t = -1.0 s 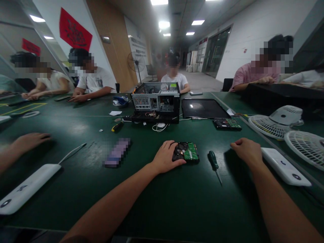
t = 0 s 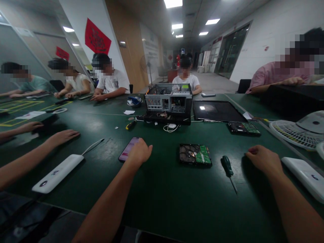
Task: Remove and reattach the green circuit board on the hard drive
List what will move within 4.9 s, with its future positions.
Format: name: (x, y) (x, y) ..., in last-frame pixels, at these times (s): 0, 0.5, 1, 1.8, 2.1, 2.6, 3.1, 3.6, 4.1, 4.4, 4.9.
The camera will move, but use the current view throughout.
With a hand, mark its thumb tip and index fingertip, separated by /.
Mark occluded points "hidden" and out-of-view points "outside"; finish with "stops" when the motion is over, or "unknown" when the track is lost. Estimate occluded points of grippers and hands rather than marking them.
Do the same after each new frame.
black hard drive: (194, 155) (194, 155) (194, 155) (192, 155) (192, 156) (195, 155) (190, 152) (191, 162) (191, 162) stops
green circuit board: (203, 154) (203, 154) (203, 154) (201, 148) (201, 148) (202, 154) (196, 149) (194, 152) stops
green-handled screwdriver: (229, 171) (229, 171) (229, 171) (229, 171) (229, 171) (229, 171) (232, 168) (233, 166) (231, 149) (237, 148) (235, 148)
left hand: (151, 145)/(143, 142) (167, 152)/(160, 150) (177, 151)/(175, 148) (196, 167)/(195, 147) (196, 168)/(195, 147) (197, 166)/(193, 146) (192, 153)/(184, 144) (179, 146)/(182, 147) (183, 151)/(190, 149) (182, 154)/(194, 149) (184, 158)/(196, 152)
right hand: (247, 152)/(250, 152) (247, 152)/(250, 152) (247, 149)/(247, 149) (199, 158)/(196, 158) (200, 157)/(197, 158) (218, 154)/(221, 151) (220, 156)/(225, 156) (223, 154)/(221, 149) (230, 139)/(228, 142) (218, 146)/(220, 141) (212, 148)/(214, 144)

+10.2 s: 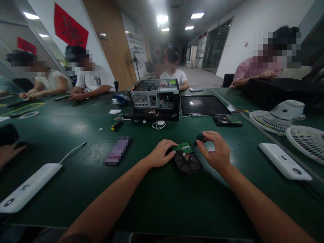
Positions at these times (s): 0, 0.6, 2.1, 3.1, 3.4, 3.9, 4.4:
green-handled screwdriver: (199, 139) (200, 138) (201, 138) (201, 139) (201, 140) (203, 138) (210, 157)
right hand: (199, 141)/(203, 134) (200, 142)/(203, 133) (201, 142)/(204, 133) (201, 143)/(204, 133) (200, 143)/(204, 134) (202, 142)/(208, 131) (204, 151)/(204, 146)

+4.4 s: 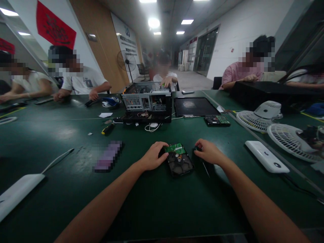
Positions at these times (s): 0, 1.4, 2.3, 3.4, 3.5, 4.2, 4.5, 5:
black hard drive: (179, 161) (173, 154) (203, 134) (215, 131) (215, 131) (168, 142) (167, 147) (169, 149)
green circuit board: (176, 148) (177, 148) (200, 125) (209, 122) (210, 122) (222, 134) (218, 133) (216, 133)
green-handled screwdriver: (201, 157) (197, 171) stops
left hand: (167, 153)/(170, 146) (181, 156)/(170, 138) (191, 134)/(182, 128) (180, 149)/(180, 145) (180, 148)/(180, 144) (177, 148)/(169, 135) (171, 157)/(166, 136) (173, 159)/(168, 136)
right hand: (196, 151)/(195, 146) (191, 156)/(193, 156) (213, 125)/(196, 128) unknown

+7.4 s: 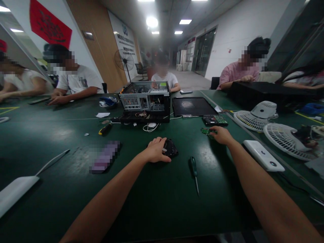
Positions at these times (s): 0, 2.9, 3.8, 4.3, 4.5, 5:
green circuit board: (208, 132) (226, 141) (212, 136) (207, 134) (206, 134) (209, 134)
left hand: (171, 160)/(167, 137) outside (170, 158)/(160, 138) (167, 147)/(164, 137) stops
right hand: (211, 133)/(210, 129) (225, 134)/(226, 133) (212, 135)/(215, 134) (211, 134)/(209, 130) (210, 134)/(206, 129) (211, 136)/(209, 130)

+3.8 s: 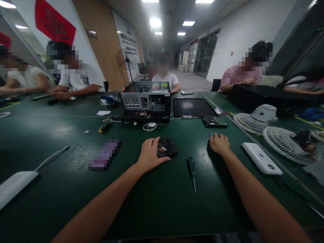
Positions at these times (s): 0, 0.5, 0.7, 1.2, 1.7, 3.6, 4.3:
green circuit board: (212, 137) (207, 135) (206, 135) (209, 135) (205, 136) (208, 139) (208, 139)
left hand: (169, 157)/(160, 137) (166, 146)/(163, 137) stops
right hand: (211, 136)/(215, 136) (211, 135)/(208, 131) (209, 135)/(206, 130) (211, 137)/(208, 132) (208, 136)/(208, 133) unknown

